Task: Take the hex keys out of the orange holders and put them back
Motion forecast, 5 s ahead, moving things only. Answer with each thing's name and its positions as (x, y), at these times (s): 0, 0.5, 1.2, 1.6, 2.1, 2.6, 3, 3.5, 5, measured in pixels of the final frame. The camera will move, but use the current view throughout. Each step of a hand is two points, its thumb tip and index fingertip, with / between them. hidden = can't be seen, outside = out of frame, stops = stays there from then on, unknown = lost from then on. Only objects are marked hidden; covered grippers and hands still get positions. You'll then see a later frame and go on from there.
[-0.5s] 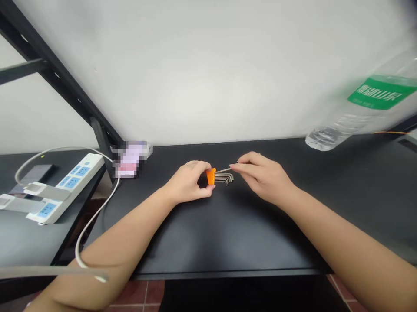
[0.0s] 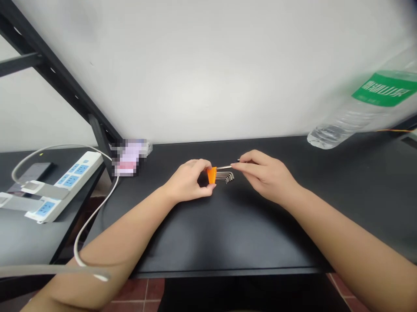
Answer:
orange hex key holder: (212, 175) (215, 178) (220, 181) (208, 169) (206, 169) (209, 173) (211, 176) stops
large silver hex key: (227, 167) (220, 172) (216, 173) (212, 161) (208, 161) (211, 165) stops
medium silver hex key: (224, 172) hidden hidden (222, 172) (229, 165) (225, 168) (222, 171) (217, 173) (214, 171)
left hand: (212, 185)/(213, 171) (214, 188)/(215, 171) (221, 195)/(224, 173) (212, 180)/(211, 164) (210, 179)/(208, 164) (213, 185)/(212, 168) (215, 188)/(214, 173) stops
right hand: (245, 170)/(232, 169) (232, 176)/(219, 173) (228, 178)/(221, 177) (235, 173)/(233, 174) (242, 169)/(237, 170) (239, 168)/(229, 170) (230, 178)/(223, 169) (231, 179)/(227, 175) (225, 184)/(219, 185)

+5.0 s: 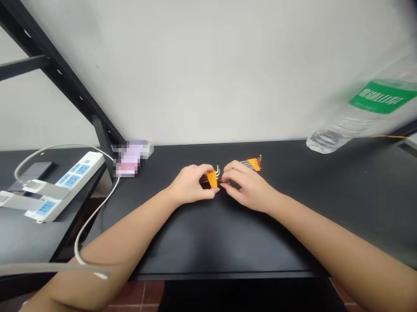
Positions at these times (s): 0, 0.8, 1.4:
right hand: (226, 186)/(220, 187) (243, 183)/(243, 184) (235, 179)/(230, 183)

